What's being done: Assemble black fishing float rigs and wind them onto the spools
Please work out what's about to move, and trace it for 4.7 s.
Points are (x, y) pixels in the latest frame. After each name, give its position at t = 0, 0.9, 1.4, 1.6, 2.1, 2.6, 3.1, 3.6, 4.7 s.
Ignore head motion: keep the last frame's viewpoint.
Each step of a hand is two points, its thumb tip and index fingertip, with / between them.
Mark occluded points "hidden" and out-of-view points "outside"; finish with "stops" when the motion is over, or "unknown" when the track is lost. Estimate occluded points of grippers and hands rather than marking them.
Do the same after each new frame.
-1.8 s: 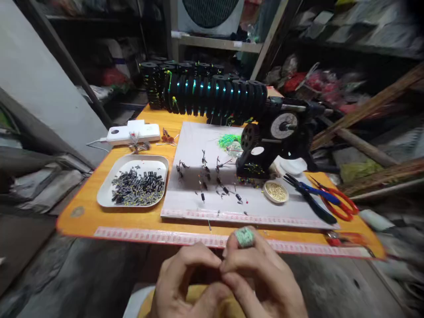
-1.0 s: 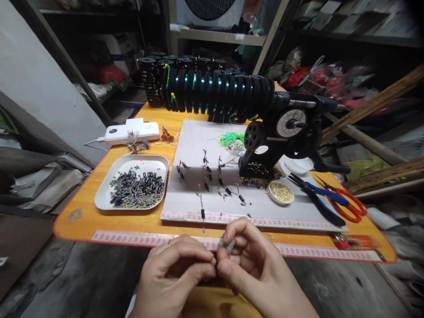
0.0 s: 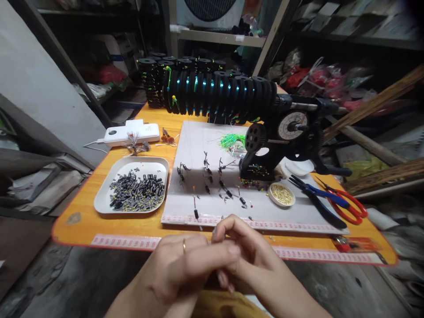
black float rig on fishing line: (196, 214) (207, 227) (200, 222) (194, 221) (192, 212) (194, 207) (198, 208) (195, 203) (198, 208)
left hand: (216, 280)/(240, 255) (224, 259)/(246, 247) (212, 254)/(224, 267) (202, 251)/(214, 262) (200, 239)/(210, 241) (206, 232)/(218, 229) (204, 224)/(207, 231) (207, 228)/(209, 236) (208, 229)/(206, 233)
right hand: (216, 249)/(219, 248) (251, 259)/(252, 262) (247, 253)/(266, 255) (243, 266)/(223, 263) (243, 242)/(241, 250) (225, 239)/(225, 248) (221, 226)/(214, 224) (220, 240)/(215, 245) (219, 237)/(208, 230)

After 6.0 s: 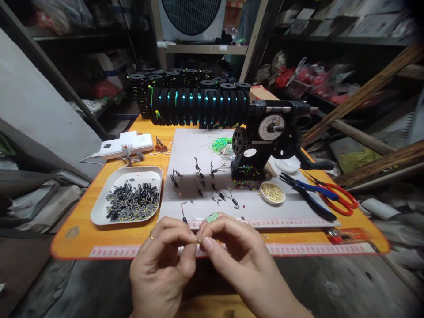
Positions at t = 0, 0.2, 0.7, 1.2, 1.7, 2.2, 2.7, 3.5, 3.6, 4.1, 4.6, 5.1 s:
black float rig on fishing line: (184, 219) (186, 221) (189, 219) (187, 218) (189, 210) (193, 204) (185, 199) (180, 197) stops
left hand: (196, 239)/(196, 245) (196, 239)/(195, 247) (202, 245)/(203, 252) (197, 242)/(198, 246) (190, 238)/(199, 233) (186, 229)/(199, 221) (172, 222)/(177, 223) (158, 219)/(161, 223) stops
right hand: (205, 241)/(201, 251) (202, 243)/(199, 250) (203, 246)/(204, 257) (216, 245)/(198, 241) (214, 236)/(211, 240) (215, 229)/(213, 232) (199, 225)/(195, 226) (187, 225)/(183, 226) (188, 225)/(184, 226) (194, 225)/(190, 225) (198, 225)/(194, 225) (197, 224)/(194, 223)

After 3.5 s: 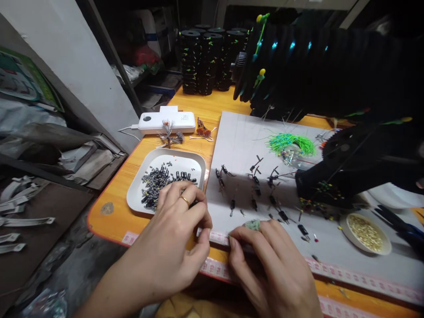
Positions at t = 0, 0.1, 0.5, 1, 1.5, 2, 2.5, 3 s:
black float rig on fishing line: (233, 204) (233, 205) (233, 203) (233, 205) (232, 205) (234, 208) (276, 269) (280, 261)
left hand: (203, 226)/(207, 233) (203, 226)/(207, 234) (204, 227)/(208, 235) (204, 225)/(208, 235) (204, 225)/(206, 234) (203, 229)/(209, 236) (287, 316)/(290, 291) (300, 275)/(319, 288)
right hand: (237, 243)/(235, 245) (238, 244)/(236, 246) (247, 247)/(244, 247) (253, 248)/(250, 248) (250, 246)/(248, 245) (255, 252)/(254, 250) outside outside

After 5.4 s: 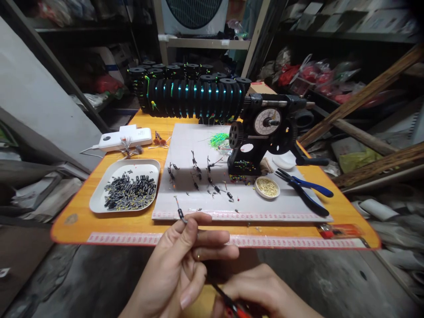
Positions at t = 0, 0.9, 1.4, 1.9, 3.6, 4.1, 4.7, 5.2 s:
black float rig on fishing line: (181, 214) (190, 224) (187, 216) (183, 197) (162, 217) (171, 215) (181, 212) (171, 215)
red-handled scissors: (233, 307) (318, 190) stops
small black and brass swivel connector: hidden hidden hidden hidden hidden hidden (138, 227) (157, 259)
left hand: (199, 220)/(210, 221) (209, 240)/(222, 246) (189, 240)/(203, 257) (192, 260)/(194, 259) unknown
right hand: outside (287, 205)/(270, 195) (179, 200)/(180, 208) (182, 193)/(185, 204) (136, 286)/(131, 289) unknown

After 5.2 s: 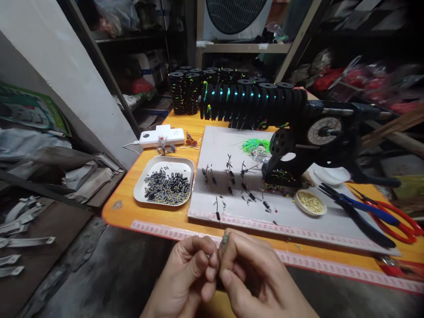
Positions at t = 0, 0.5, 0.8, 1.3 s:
small black and brass swivel connector: (209, 257) (214, 260) (211, 264) (212, 266)
left hand: (209, 252)/(213, 257) (215, 257)/(218, 251) (219, 267)/(214, 243) (219, 269)/(213, 239)

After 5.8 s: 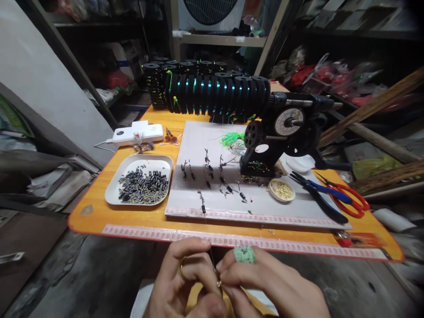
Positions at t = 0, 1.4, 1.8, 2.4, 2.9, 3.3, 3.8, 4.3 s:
black float rig on fishing line: hidden (202, 214) (204, 211) (196, 220) (205, 216) (206, 213) (219, 220) (218, 208)
small black and brass swivel connector: hidden hidden (223, 258) (221, 254) (220, 249) (218, 246) (229, 243) hidden

